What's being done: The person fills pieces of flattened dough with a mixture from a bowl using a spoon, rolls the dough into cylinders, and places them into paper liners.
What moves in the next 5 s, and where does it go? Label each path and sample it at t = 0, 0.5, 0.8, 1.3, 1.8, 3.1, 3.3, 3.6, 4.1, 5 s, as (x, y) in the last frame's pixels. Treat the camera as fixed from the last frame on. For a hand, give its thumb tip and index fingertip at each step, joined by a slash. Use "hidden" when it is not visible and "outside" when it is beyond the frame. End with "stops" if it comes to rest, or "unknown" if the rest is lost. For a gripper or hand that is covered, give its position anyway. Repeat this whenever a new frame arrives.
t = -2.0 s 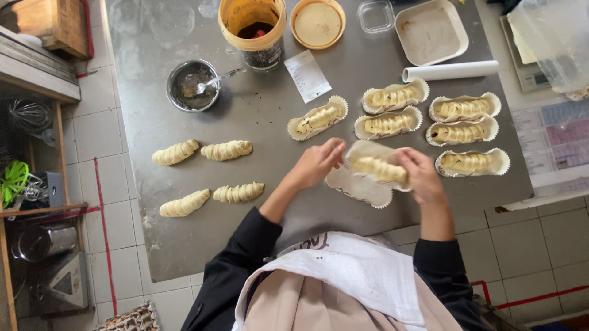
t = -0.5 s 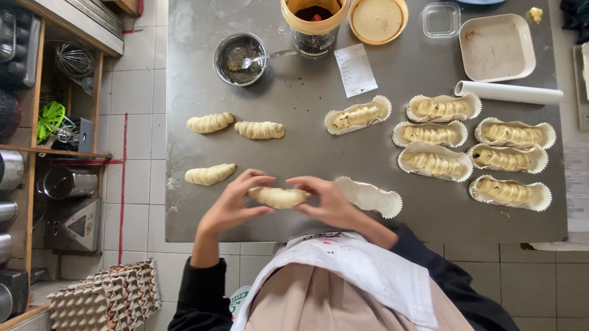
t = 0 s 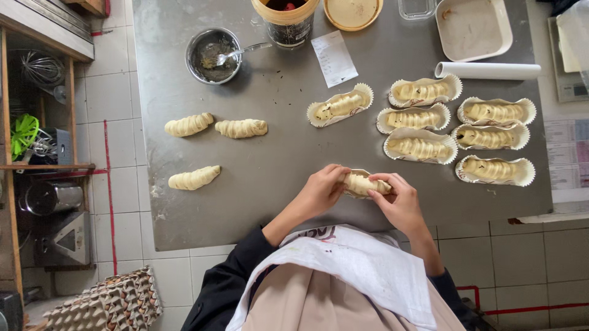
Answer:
ridged dough roll: (364, 184) (363, 184) (360, 185) (360, 184) (360, 182) (356, 181) (354, 171) (340, 143) (336, 126) (343, 120)
ridged dough roll: (241, 128) (241, 128) (241, 128) (241, 128) (241, 128) (241, 128) (241, 128) (241, 128) (238, 124) (360, 184)
white fluted paper liner: (363, 184) (361, 182) (360, 181) (361, 183) (360, 179) (355, 179) (355, 167) (339, 137) (336, 124) (343, 117)
left hand: (345, 186)/(350, 172) (341, 187)/(348, 172) (347, 186)/(345, 177) (344, 182)/(345, 165) (356, 189)/(353, 164) (334, 165)/(337, 159) (330, 144)/(330, 142) (320, 121)/(318, 119) (251, 131)/(234, 106) (340, 192)/(341, 166)
right hand: (370, 192)/(370, 178) (370, 191)/(371, 178) (367, 192)/(370, 183) (374, 187)/(378, 179) (362, 189)/(369, 167) (376, 175)/(373, 169) (380, 144)/(379, 146) (352, 130)/(351, 113) (361, 115)/(358, 107) (375, 194)/(373, 177)

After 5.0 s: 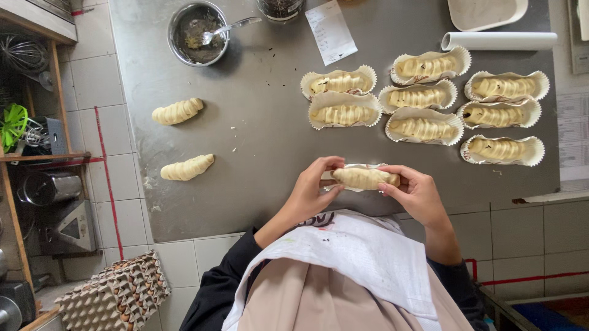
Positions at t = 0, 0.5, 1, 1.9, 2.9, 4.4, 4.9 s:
ridged dough roll: (365, 177) (356, 177) (368, 178) (358, 176) (350, 148) (252, 106) (252, 106)
ridged dough roll: (187, 167) (187, 167) (187, 167) (187, 167) (187, 167) (180, 169) (198, 181)
white fluted paper liner: (363, 178) (355, 174) (369, 178) (362, 175) (351, 147) (252, 107) (252, 107)
left hand: (345, 187)/(345, 160) (333, 186)/(337, 172) (348, 182)/(353, 160) (341, 182)/(348, 165) (323, 137)/(323, 137) (167, 171)/(157, 158) (212, 190)/(196, 176)
right hand: (381, 186)/(378, 168) (367, 185)/(374, 170) (380, 181)/(385, 170) (367, 183)/(364, 168) (396, 127)/(396, 128) (367, 141)/(356, 132) (318, 157)/(307, 146)

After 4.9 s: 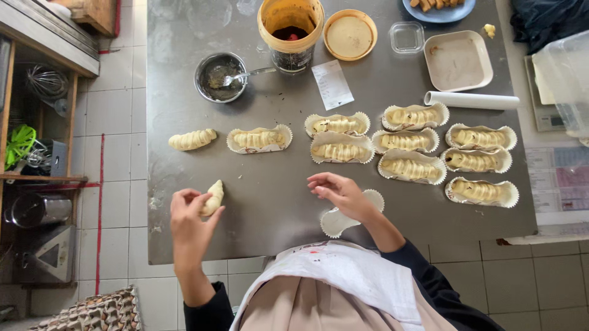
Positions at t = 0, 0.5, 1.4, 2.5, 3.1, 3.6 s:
ridged dough roll: (212, 199) (345, 207) (359, 209) (345, 207) (334, 184) (349, 186)
white fluted paper liner: (351, 214) (351, 214) (354, 208) (344, 206) (333, 186) (349, 187)
left hand: (222, 209)/(210, 195) (339, 222)/(336, 198) (342, 232)/(343, 210) (321, 227)/(332, 210) (297, 182)/(303, 175) (351, 211)/(362, 205)
right hand: (319, 189)/(310, 179) (364, 204)/(355, 197) (367, 205)/(371, 197) (356, 196)/(357, 190) (349, 191)/(355, 183) (459, 188)/(471, 179)

